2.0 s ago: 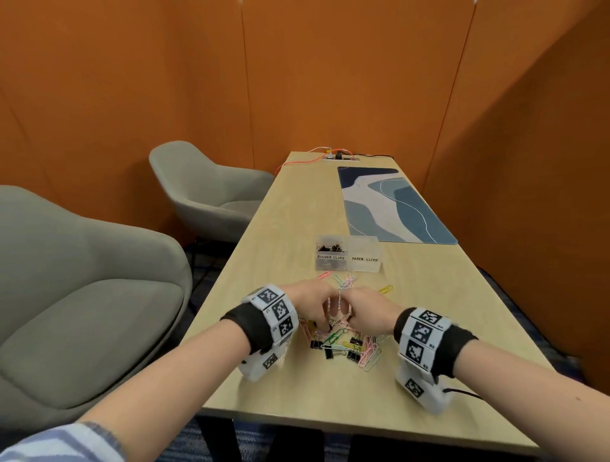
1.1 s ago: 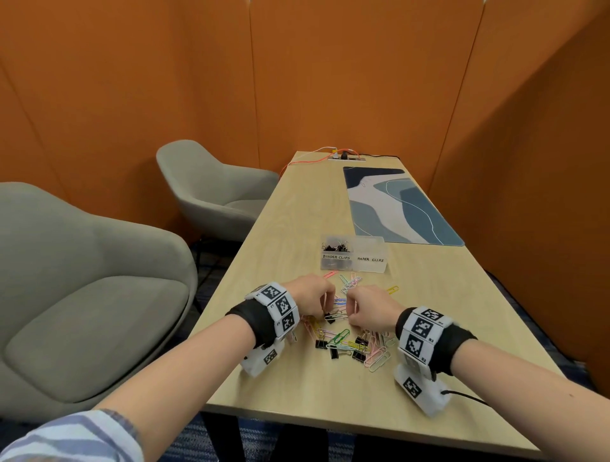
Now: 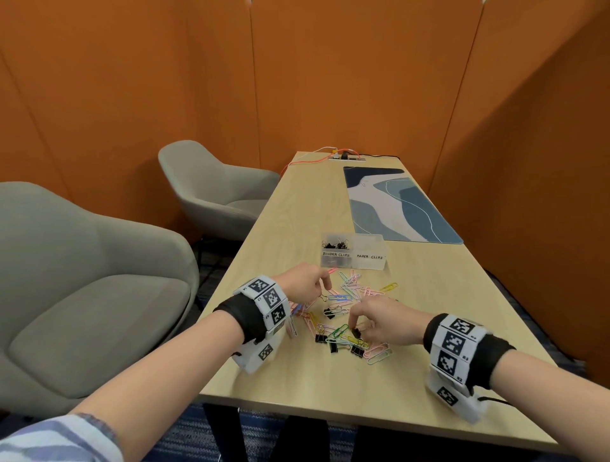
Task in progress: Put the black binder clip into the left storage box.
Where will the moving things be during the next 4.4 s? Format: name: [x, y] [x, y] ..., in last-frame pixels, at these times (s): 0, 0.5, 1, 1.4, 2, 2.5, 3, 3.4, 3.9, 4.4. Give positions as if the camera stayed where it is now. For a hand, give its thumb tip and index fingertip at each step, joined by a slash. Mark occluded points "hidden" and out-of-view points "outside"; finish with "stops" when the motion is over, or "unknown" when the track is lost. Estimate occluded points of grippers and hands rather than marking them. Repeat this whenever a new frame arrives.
black binder clip: [356, 333] [363, 311] [368, 289] [370, 280] [372, 267] [374, 257] [354, 233] hidden hidden hidden
black binder clip: [357, 351] [357, 351] [357, 351] [357, 351] [347, 297] [361, 251] [344, 234] hidden hidden hidden
black binder clip: [320, 338] [320, 338] [320, 338] [320, 338] [320, 338] [320, 338] [320, 338] [320, 338] [312, 334] [318, 286]
black binder clip: [334, 348] [334, 348] [334, 348] [334, 348] [334, 348] [334, 348] [334, 348] [334, 348] [332, 344] [352, 285]
left hand: [314, 282]/[329, 288] [340, 310]/[316, 306] [345, 295]/[330, 294] [338, 309]/[326, 300] [332, 255]/[318, 259] [341, 236]/[329, 244] [329, 229]/[331, 236] [322, 263]/[324, 264] [320, 340]/[326, 333] [320, 282]/[326, 279]
right hand: [361, 332]/[350, 326] [362, 297]/[368, 305] [371, 285]/[364, 294] [350, 308]/[354, 324] [353, 293]/[359, 298] [358, 246]/[371, 247] [340, 223]/[341, 227] [340, 230]/[328, 231] [328, 357]/[329, 336] [355, 282]/[346, 284]

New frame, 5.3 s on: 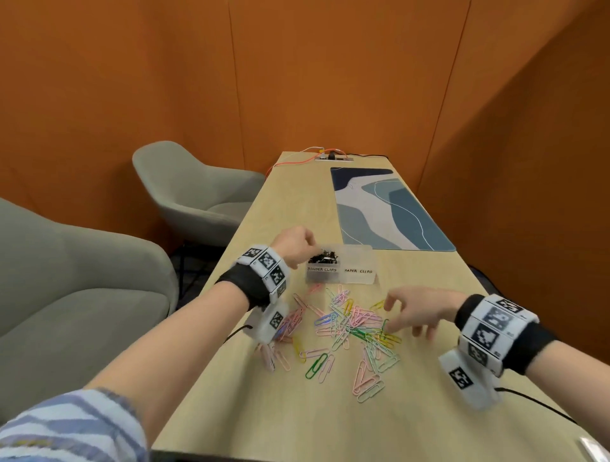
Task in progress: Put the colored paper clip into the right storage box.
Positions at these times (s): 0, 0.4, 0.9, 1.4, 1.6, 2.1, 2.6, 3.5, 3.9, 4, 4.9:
bunch of colored paper clips: hidden hidden hidden [352, 310] [348, 308] [362, 284] [360, 232] hidden hidden hidden hidden
bunch of colored paper clips: hidden hidden hidden [330, 307] [330, 301] [314, 287] [311, 254] [363, 231] [368, 242] [348, 255] [348, 255]
left hand: [316, 248]/[315, 250] [279, 362]/[261, 352] [319, 354]/[324, 280] [329, 321]/[333, 298] [327, 312]/[329, 299] [313, 296]/[318, 292] [313, 282]/[317, 278] [357, 237]/[355, 237] [358, 260]/[354, 256] [359, 252]/[355, 253] [270, 254]/[286, 246]
right hand: [383, 328]/[384, 309] [349, 372]/[347, 336] [366, 364]/[359, 293] [349, 328]/[343, 303] [356, 313]/[350, 306] [363, 297]/[362, 294] [354, 242]/[354, 233] [401, 266]/[389, 269] [393, 250]/[375, 241] [389, 250]/[372, 244] [355, 249]/[343, 244]

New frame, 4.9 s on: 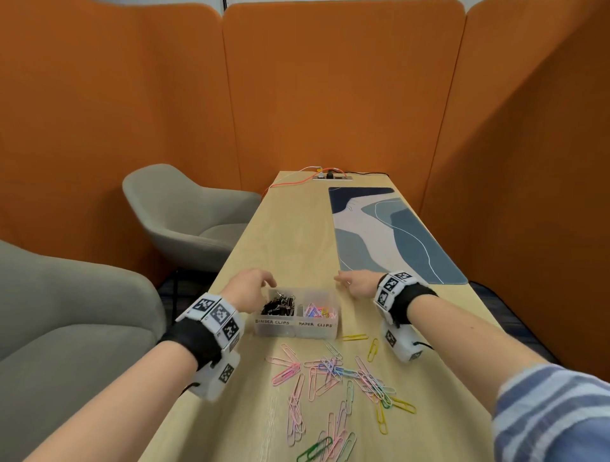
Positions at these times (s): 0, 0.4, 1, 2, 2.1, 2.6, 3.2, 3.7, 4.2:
bunch of colored paper clips: [367, 380] [367, 380] [367, 380] [358, 383] [353, 382] [349, 371] [359, 292] [353, 303] [353, 303]
bunch of colored paper clips: hidden hidden hidden [328, 400] [332, 392] [335, 374] [321, 362] [334, 324] [359, 276]
left hand: [256, 296]/[275, 285] [255, 300]/[273, 288] [276, 294]/[282, 291] [320, 461]/[317, 365] [321, 442]/[325, 350] [326, 392]/[330, 361] [312, 381]/[316, 365] [329, 339]/[330, 328] [352, 282]/[355, 278]
right hand: [354, 287]/[340, 279] [369, 330]/[357, 323] [345, 356]/[326, 349] [358, 454]/[360, 367] [353, 442]/[351, 362] [360, 378]/[356, 378] [361, 309]/[362, 303] [374, 289]/[358, 293] [417, 334]/[402, 337]

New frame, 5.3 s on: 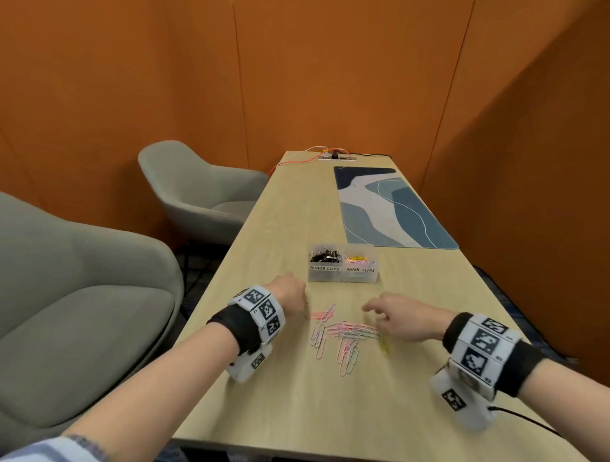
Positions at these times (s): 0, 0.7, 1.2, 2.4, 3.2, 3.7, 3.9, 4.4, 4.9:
bunch of pink paper clips: [356, 331] [354, 330] [347, 318] [362, 238] hidden hidden hidden hidden hidden
bunch of pink paper clips: [325, 315] [339, 323] [334, 310] [335, 300] [340, 274] [362, 255] [359, 259] hidden hidden
green paper clip: [372, 316] [372, 316] [372, 316] [372, 316] [369, 319] [366, 322] [364, 324] [361, 327] hidden
left hand: [298, 298]/[297, 295] [336, 340]/[334, 309] [322, 312]/[320, 306] [332, 304]/[337, 296] [337, 274]/[343, 271] [359, 249]/[364, 245] [356, 242]/[361, 241] [340, 314]/[347, 302] [332, 295]/[340, 297]
right hand: [373, 318]/[360, 307] [354, 354]/[361, 324] [361, 314]/[353, 312] [368, 241]/[364, 243] [363, 322]/[358, 322] [376, 316]/[368, 322] [368, 311]/[354, 311] [377, 317]/[365, 319] [372, 310]/[357, 310]

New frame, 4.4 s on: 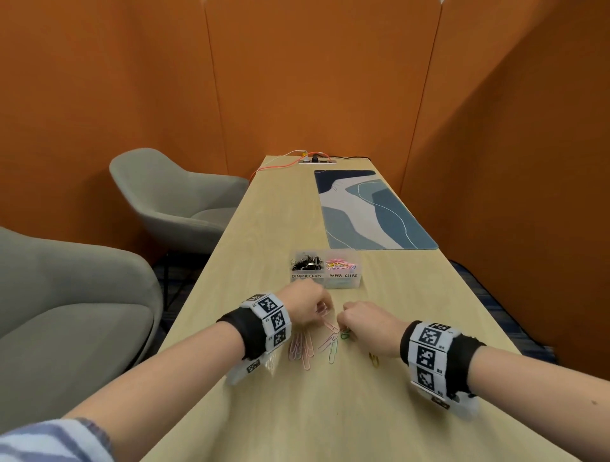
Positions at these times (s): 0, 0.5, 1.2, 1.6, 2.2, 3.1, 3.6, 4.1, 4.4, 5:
green paper clip: [345, 335] hidden hidden [332, 263] hidden hidden hidden hidden hidden hidden
yellow paper clip: [374, 359] [374, 359] [374, 359] [374, 359] [373, 358] [364, 263] hidden hidden hidden hidden
bunch of pink paper clips: [300, 347] [300, 347] [300, 347] [300, 347] [300, 347] [300, 347] [303, 343] [304, 335] [302, 325] [330, 256]
pink paper clip: [324, 315] [327, 310] [329, 309] [330, 309] [334, 305] hidden hidden hidden hidden hidden
left hand: [324, 322]/[330, 309] [315, 304]/[323, 305] [314, 306]/[321, 304] [315, 303]/[323, 300] [321, 298]/[325, 296] [331, 246]/[340, 250] [311, 365]/[308, 327] [293, 331]/[302, 330] [292, 324]/[304, 318] [319, 270]/[329, 256]
right hand: [361, 324]/[349, 326] [355, 318]/[341, 318] [355, 294]/[345, 291] [355, 254]/[343, 249] [381, 334]/[362, 330] [369, 259]/[357, 254] [336, 336]/[322, 330] [340, 338]/[333, 341] [342, 337]/[330, 338] [356, 256]/[349, 252]

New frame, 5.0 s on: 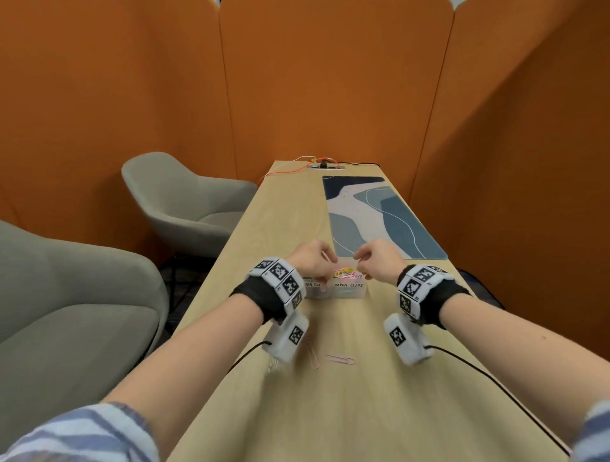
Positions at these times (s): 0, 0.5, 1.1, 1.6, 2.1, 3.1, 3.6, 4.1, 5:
pink paper clip: [340, 359] [333, 358] [336, 344] [338, 333] hidden hidden hidden hidden hidden
pink paper clip: [314, 357] [314, 357] [311, 342] [310, 330] [327, 329] [362, 327] [364, 325] [347, 316] hidden
left hand: [323, 279]/[335, 265] [333, 263]/[339, 265] [305, 340]/[298, 335] [303, 326]/[299, 320] [301, 319]/[304, 320] [349, 326]/[355, 317] [351, 322]/[352, 316] [344, 314]/[343, 310] [338, 247]/[339, 250]
right hand: [362, 266]/[355, 261] [341, 362]/[347, 359] [355, 336]/[343, 335] [345, 335]/[354, 331] [354, 317]/[346, 314] [372, 265]/[361, 263] [398, 303]/[387, 298] [356, 275]/[358, 278] [374, 272]/[360, 265]

